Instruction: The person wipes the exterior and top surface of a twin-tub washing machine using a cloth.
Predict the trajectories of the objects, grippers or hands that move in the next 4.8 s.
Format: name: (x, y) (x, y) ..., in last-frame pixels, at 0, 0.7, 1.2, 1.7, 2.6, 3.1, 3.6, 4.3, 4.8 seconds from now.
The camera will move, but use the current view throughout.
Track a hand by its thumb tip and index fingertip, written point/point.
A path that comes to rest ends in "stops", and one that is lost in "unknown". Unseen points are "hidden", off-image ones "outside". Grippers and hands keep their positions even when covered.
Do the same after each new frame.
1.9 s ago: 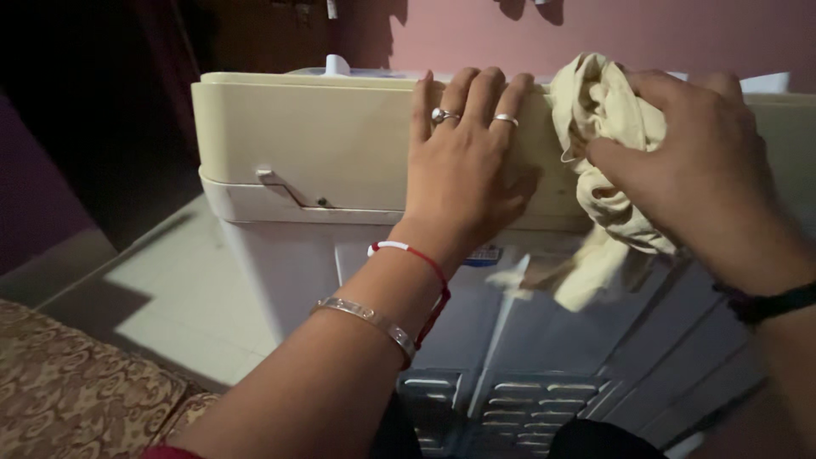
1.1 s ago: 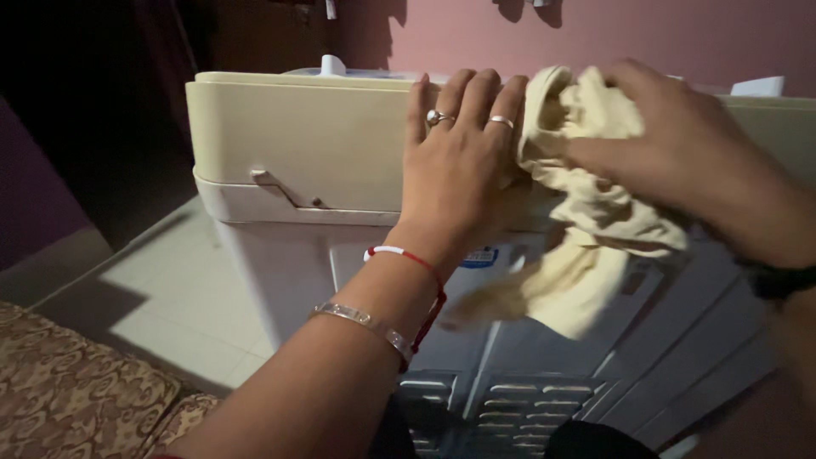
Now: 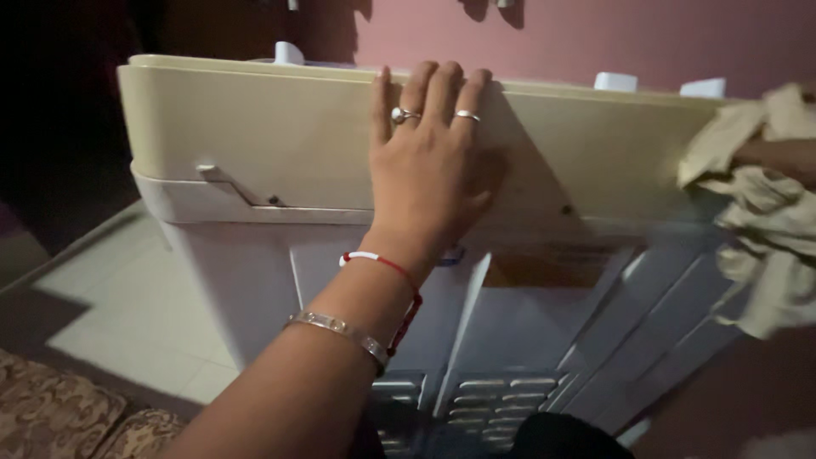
pale yellow cloth: (762, 198) (632, 193) (573, 206) (561, 202) (518, 194) (409, 193) (362, 179) (369, 176) (353, 181)
left hand: (495, 159)/(474, 68) (487, 154)/(473, 65) (477, 151)/(477, 66) (483, 166)/(472, 62) (351, 188)/(290, 57) (335, 178)/(279, 57) (309, 151)/(268, 52) (283, 158)/(263, 62) (242, 154)/(252, 54)
right hand: (639, 152)/(664, 104) (580, 151)/(610, 77) (526, 161)/(551, 71) (517, 158)/(541, 74) (469, 147)/(496, 66) (371, 136)/(392, 91) (291, 110)/(312, 77) (287, 101)/(297, 90) (280, 112)/(278, 84)

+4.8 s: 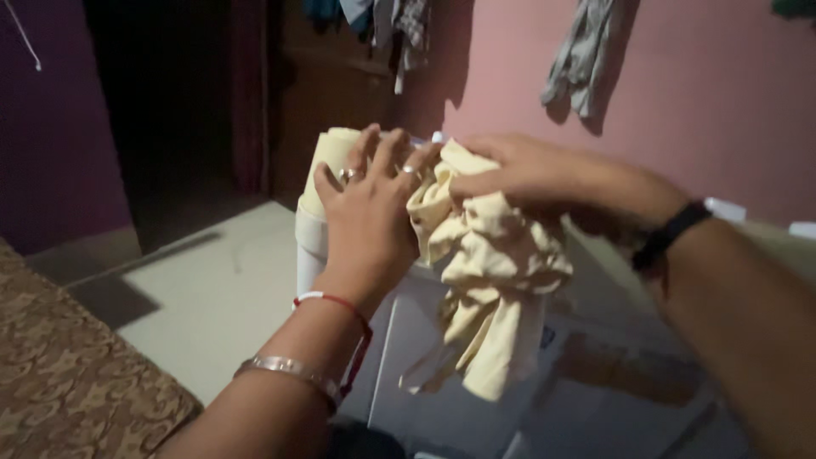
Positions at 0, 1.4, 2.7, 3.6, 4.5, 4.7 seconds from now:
pale yellow cloth: (487, 249) (512, 248) (447, 241) (459, 151) (525, 141) (505, 137)
left hand: (401, 210)/(437, 140) (427, 224)/(426, 139) (407, 218)/(420, 141) (490, 155)/(446, 125) (499, 116)/(491, 109) (522, 133)/(500, 110)
right hand: (448, 186)/(439, 161) (474, 188)/(479, 171) (435, 181)/(440, 164) (509, 96)/(501, 127) (630, 182)/(642, 206) (630, 179)/(644, 203)

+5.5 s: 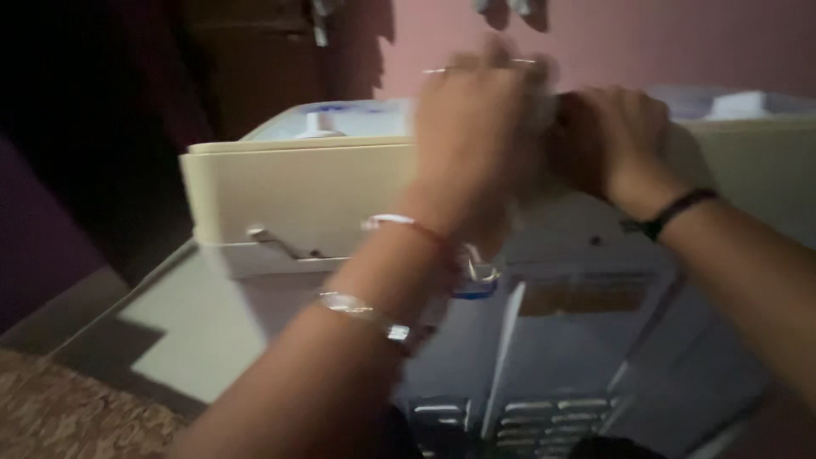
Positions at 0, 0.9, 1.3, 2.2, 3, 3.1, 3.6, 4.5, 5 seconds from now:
pale yellow cloth: (529, 153) (366, 105) (385, 110) (230, 91) (301, 120) (300, 141) (317, 131) (318, 133) (314, 127)
left hand: (502, 105)/(513, 68) (359, 82)/(362, 78) (346, 105)/(361, 83) (273, 98)/(269, 57) (312, 58)/(273, 42) (309, 33)/(269, 27) (353, 114)/(325, 80) (356, 111)/(316, 87) (347, 106)/(322, 78)
right hand: (537, 114)/(557, 137) (564, 108)/(574, 138) (536, 104)/(548, 125) (556, 106)/(567, 131) (555, 101)/(559, 120) (554, 103)/(563, 127) (551, 107)/(560, 128) (560, 107)/(573, 137) (560, 105)/(572, 137)

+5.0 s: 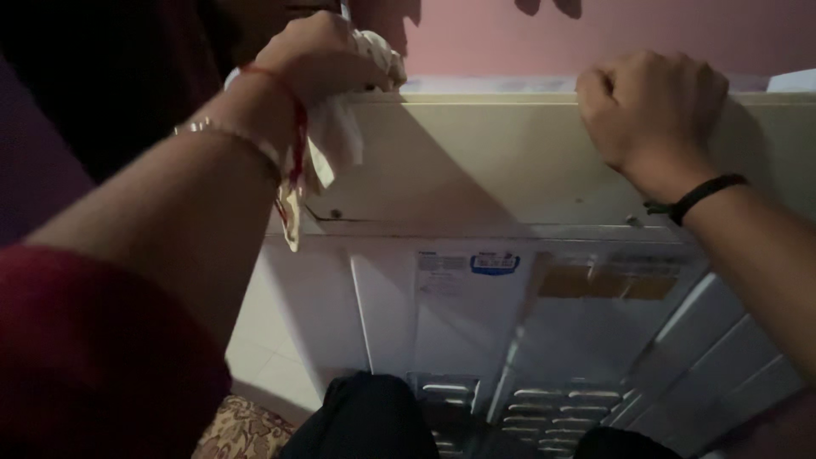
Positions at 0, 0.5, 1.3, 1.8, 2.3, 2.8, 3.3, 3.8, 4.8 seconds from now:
pale yellow cloth: (344, 96) (338, 97) (353, 79) (347, 75) (528, 89) (537, 55) (556, 64) (574, 78) (558, 90)
left hand: (380, 75)/(355, 46) (376, 77)/(357, 56) (383, 59)/(363, 30) (378, 65)/(347, 46) outside (512, 69)/(475, 101) (504, 87)/(470, 118) (505, 112)/(464, 101) (515, 130)/(448, 86)
right hand: (600, 82)/(609, 117) (593, 80)/(604, 113) (594, 85)/(608, 118) (594, 84)/(601, 121) outside (536, 67)/(548, 36) (528, 73)/(546, 53) (565, 83)/(586, 56) (531, 87)/(532, 57)

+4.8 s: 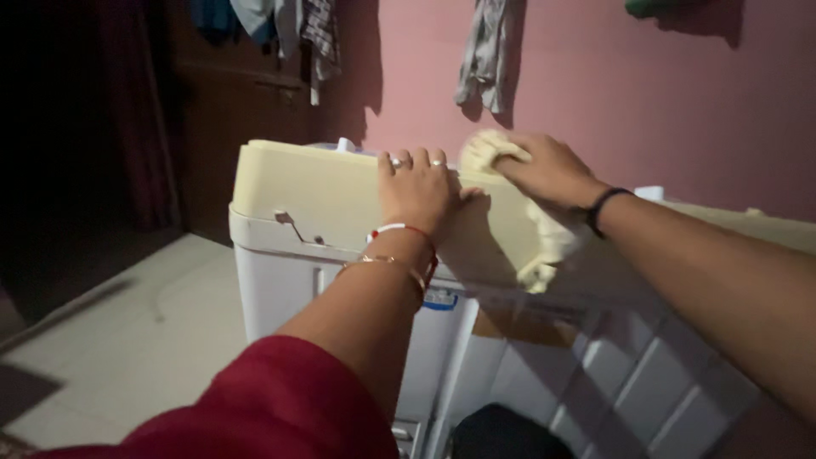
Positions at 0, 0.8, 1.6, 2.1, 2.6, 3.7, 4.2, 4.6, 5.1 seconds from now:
pale yellow cloth: (510, 172) (502, 166) (499, 182) (481, 193) (469, 196) (450, 200) (474, 206) (492, 177) (496, 196)
left hand: (481, 194)/(435, 159) (512, 188)/(468, 160) (497, 213)/(483, 216) (494, 206)/(466, 218) (483, 212)/(458, 218) (485, 214)/(459, 214) (479, 215)/(455, 216) (430, 187)/(428, 182) (414, 177)/(398, 171)
right hand: (493, 167)/(494, 149) (484, 158)/(471, 146) (504, 184)/(468, 170) (501, 202)/(476, 199) (480, 209)/(455, 196) (465, 210)/(438, 192) (500, 223)/(474, 204) (516, 189)/(488, 168) (509, 215)/(490, 184)

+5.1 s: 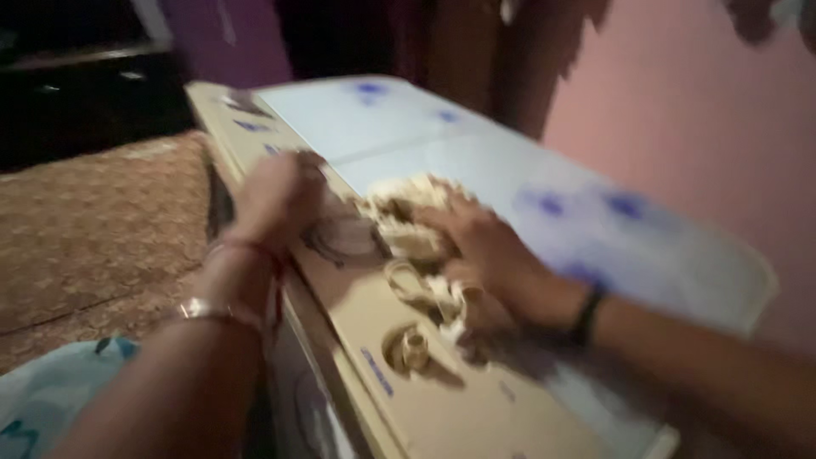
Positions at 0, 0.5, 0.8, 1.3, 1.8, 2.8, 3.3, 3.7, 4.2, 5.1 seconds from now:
pale yellow cloth: (421, 236) (430, 318) (516, 249) (528, 310) (474, 430) outside (460, 444) (440, 447) (437, 387) outside
left hand: (320, 183)/(319, 171) (348, 263)/(330, 251) (392, 286)/(360, 245) (385, 391)/(344, 363) outside outside outside outside/(352, 418) outside/(349, 414) outside
right hand: (447, 272)/(416, 215) (459, 364)/(415, 308) (532, 267)/(502, 234) (542, 347)/(487, 308) outside outside outside/(438, 417) outside/(398, 435) (471, 404)/(421, 368) outside

